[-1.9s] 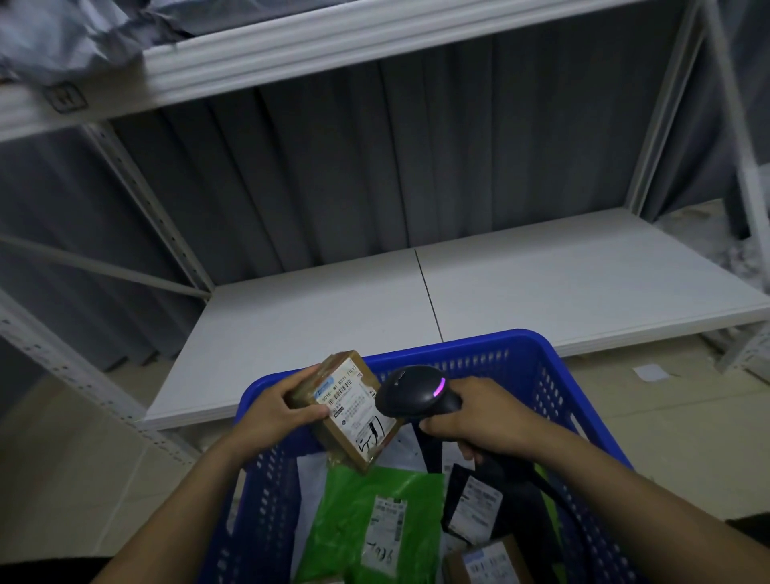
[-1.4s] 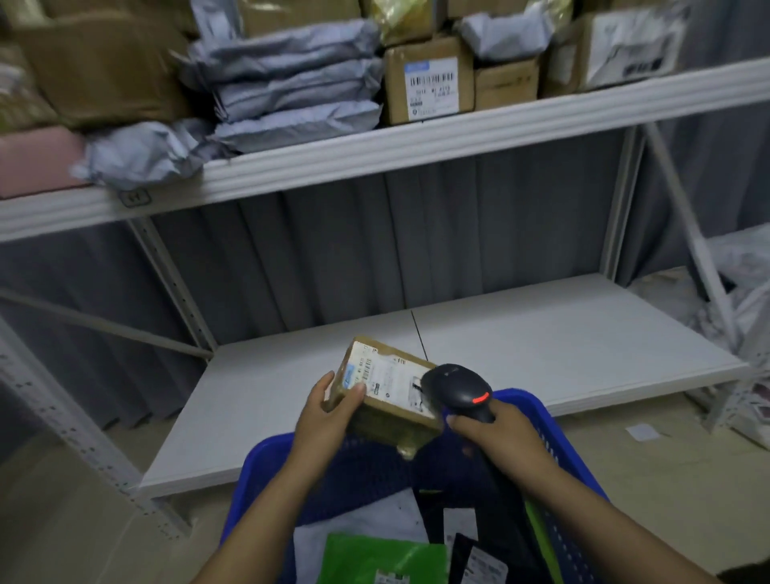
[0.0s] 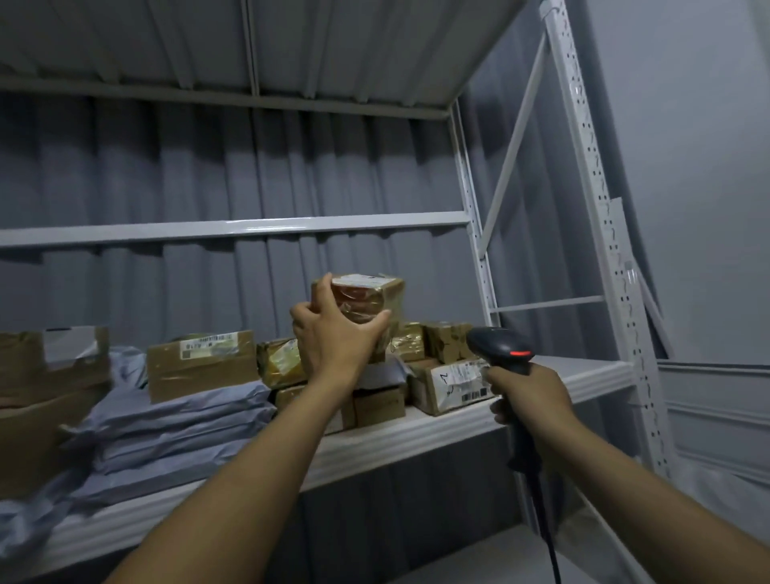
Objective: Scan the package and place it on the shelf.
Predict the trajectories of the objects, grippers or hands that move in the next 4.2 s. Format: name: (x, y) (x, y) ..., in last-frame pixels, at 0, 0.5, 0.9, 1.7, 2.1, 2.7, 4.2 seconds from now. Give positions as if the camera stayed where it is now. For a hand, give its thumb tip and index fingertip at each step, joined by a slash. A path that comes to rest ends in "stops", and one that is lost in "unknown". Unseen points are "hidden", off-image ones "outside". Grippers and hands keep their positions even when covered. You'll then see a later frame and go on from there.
black handheld barcode scanner: (502, 348) (449, 340) (456, 352) outside outside outside outside
left hand: (388, 310)/(327, 274) (370, 314)/(334, 288) (365, 345)/(356, 307) outside/(341, 536) outside outside outside
right hand: (484, 373)/(487, 379) (438, 364)/(440, 370) (443, 373)/(447, 378) outside outside outside outside

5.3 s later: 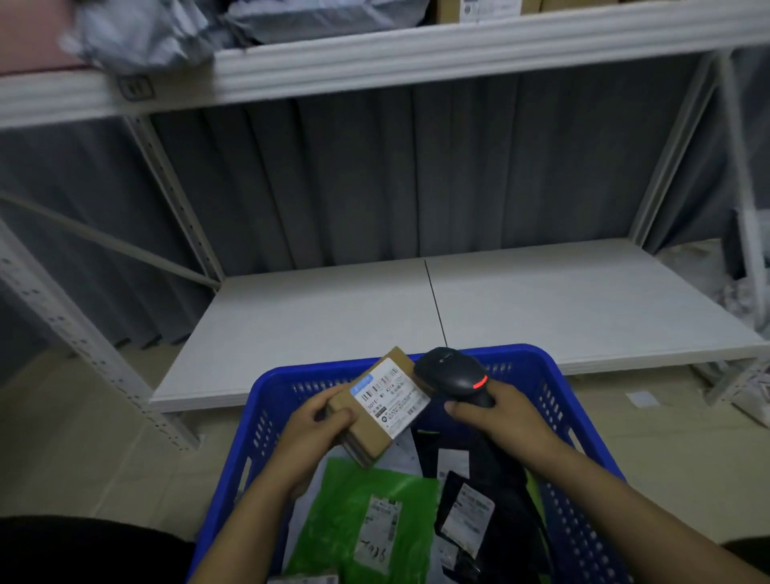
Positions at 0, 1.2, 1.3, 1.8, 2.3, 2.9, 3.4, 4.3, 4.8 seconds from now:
black handheld barcode scanner: (455, 374) outside outside outside outside outside (440, 208) (403, 482) (400, 491)
small cardboard box with red-printed tape: (380, 406) outside outside outside outside outside stops
small cardboard box marked 2-3: (303, 579) hidden hidden hidden hidden hidden hidden outside outside
left hand: (350, 414)/(354, 389) outside outside outside outside outside (353, 221)/(329, 187) outside/(338, 560) outside/(334, 572)
right hand: (446, 407)/(446, 393) outside outside outside outside outside (428, 250)/(440, 254) (402, 512)/(417, 510) (400, 519)/(415, 523)

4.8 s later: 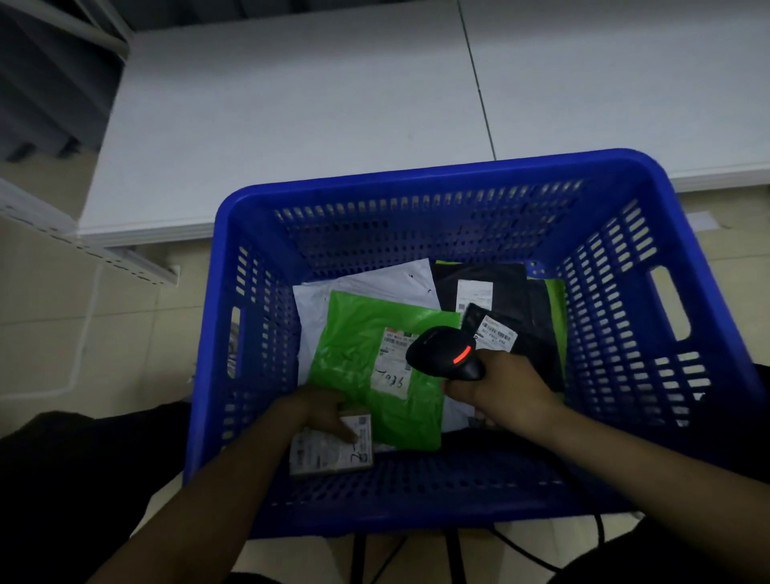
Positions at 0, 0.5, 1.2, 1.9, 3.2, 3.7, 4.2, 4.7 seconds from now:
black handheld barcode scanner: (444, 353) (484, 286) (647, 181) (540, 257) (620, 172) hidden hidden hidden
small cardboard box marked 2-3: (332, 444) (441, 337) (647, 350) (370, 289) (557, 153) hidden hidden hidden
left hand: (361, 442)/(354, 402) (408, 283)/(367, 242) (462, 311)/(437, 273) (308, 263)/(292, 239) (369, 128)/(381, 132) unknown
right hand: (445, 384)/(466, 389) (467, 317)/(479, 318) (599, 232)/(585, 240) (536, 310)/(553, 307) (577, 246)/(588, 225) unknown

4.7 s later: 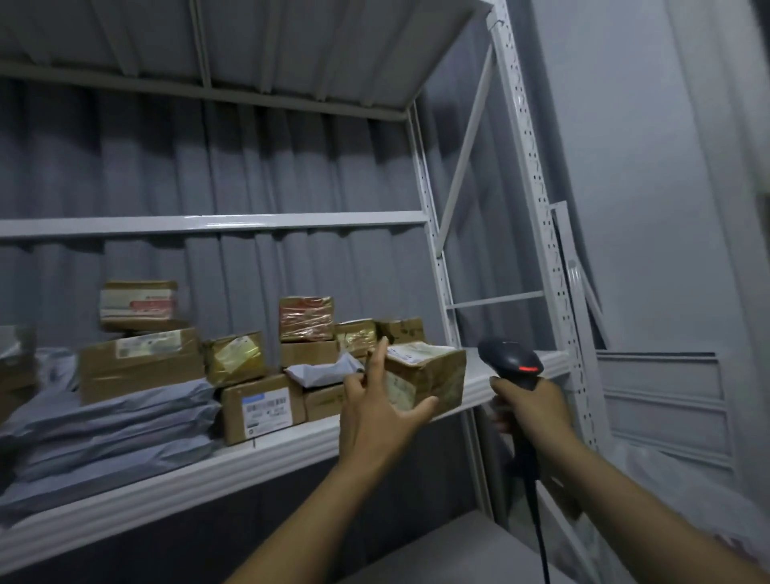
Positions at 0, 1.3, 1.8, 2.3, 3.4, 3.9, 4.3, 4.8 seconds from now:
black handheld barcode scanner: (511, 361) (546, 369) (511, 495) outside outside outside outside outside
small cardboard box marked 2-3: (421, 377) (483, 356) (469, 377) hidden hidden hidden hidden hidden
left hand: (438, 396)/(384, 333) (479, 389)/(474, 350) (440, 510)/(428, 467) outside outside outside outside outside
right hand: (492, 383)/(495, 392) (538, 388)/(539, 396) (503, 529)/(509, 543) outside outside outside outside outside

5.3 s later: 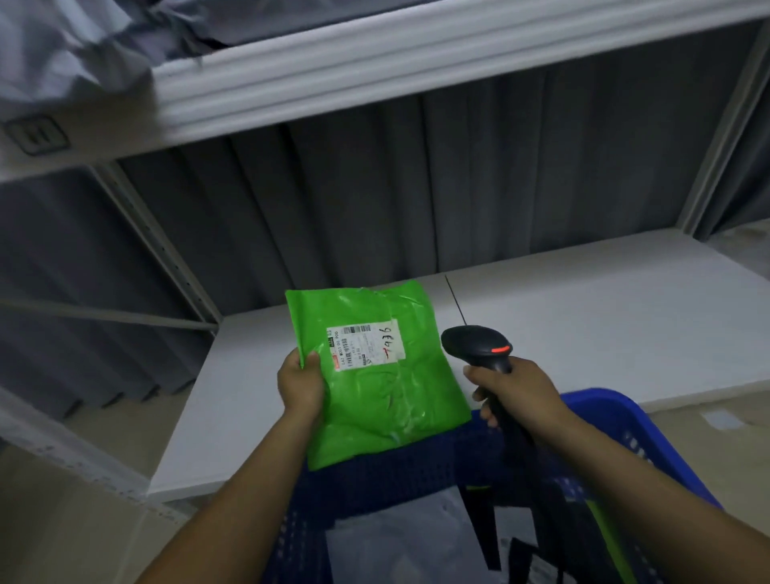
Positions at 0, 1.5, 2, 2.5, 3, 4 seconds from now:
black handheld barcode scanner: (478, 346) (527, 494) (568, 540) (561, 523) (544, 560) (543, 575)
green plastic mailer: (373, 367) (375, 347) stops
pale gray plastic mailer: (407, 544) (407, 544) (407, 544) outside (422, 580) (416, 516)
left hand: (311, 352)/(318, 347) (426, 500)/(426, 478) outside/(490, 572) (460, 513)/(458, 517) (364, 457)/(370, 463) (327, 436)/(332, 443)
right hand: (466, 371)/(476, 385) (525, 527)/(539, 523) (569, 568)/(589, 574) (558, 554)/(571, 550) outside outside

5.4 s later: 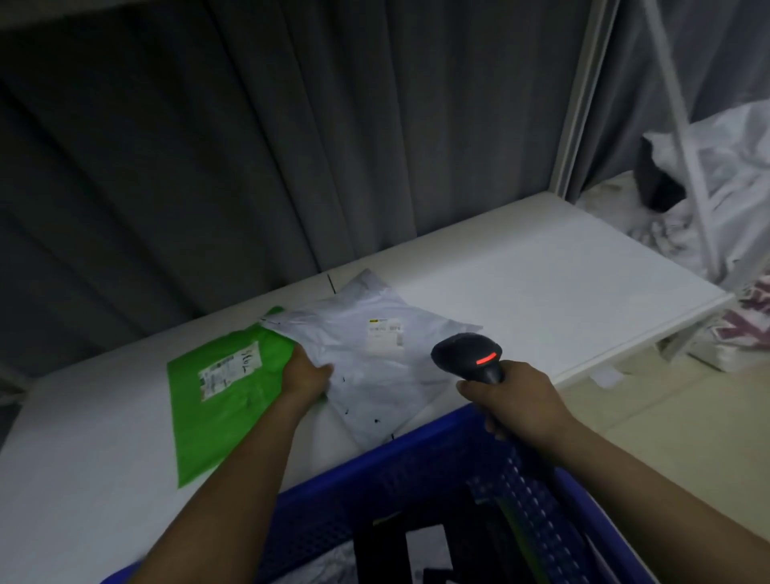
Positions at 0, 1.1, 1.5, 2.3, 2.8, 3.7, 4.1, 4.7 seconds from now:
black handheld barcode scanner: (468, 358) (489, 380) (522, 523) (557, 564) (494, 567) outside (350, 444) (362, 410)
pale gray plastic mailer: (375, 352) (399, 334) stops
small black mailer with white labels: outside outside outside outside (377, 560) (285, 583) (265, 475) (259, 391)
left hand: (333, 367)/(302, 344) (410, 386)/(396, 353) (430, 551)/(425, 523) outside (330, 580)/(333, 558) outside (195, 475)/(202, 472) (244, 399)/(225, 388)
right hand: (463, 387)/(483, 403) (485, 407)/(507, 422) (515, 556)/(553, 573) outside outside outside (343, 486)/(365, 511) (353, 437)/(374, 459)

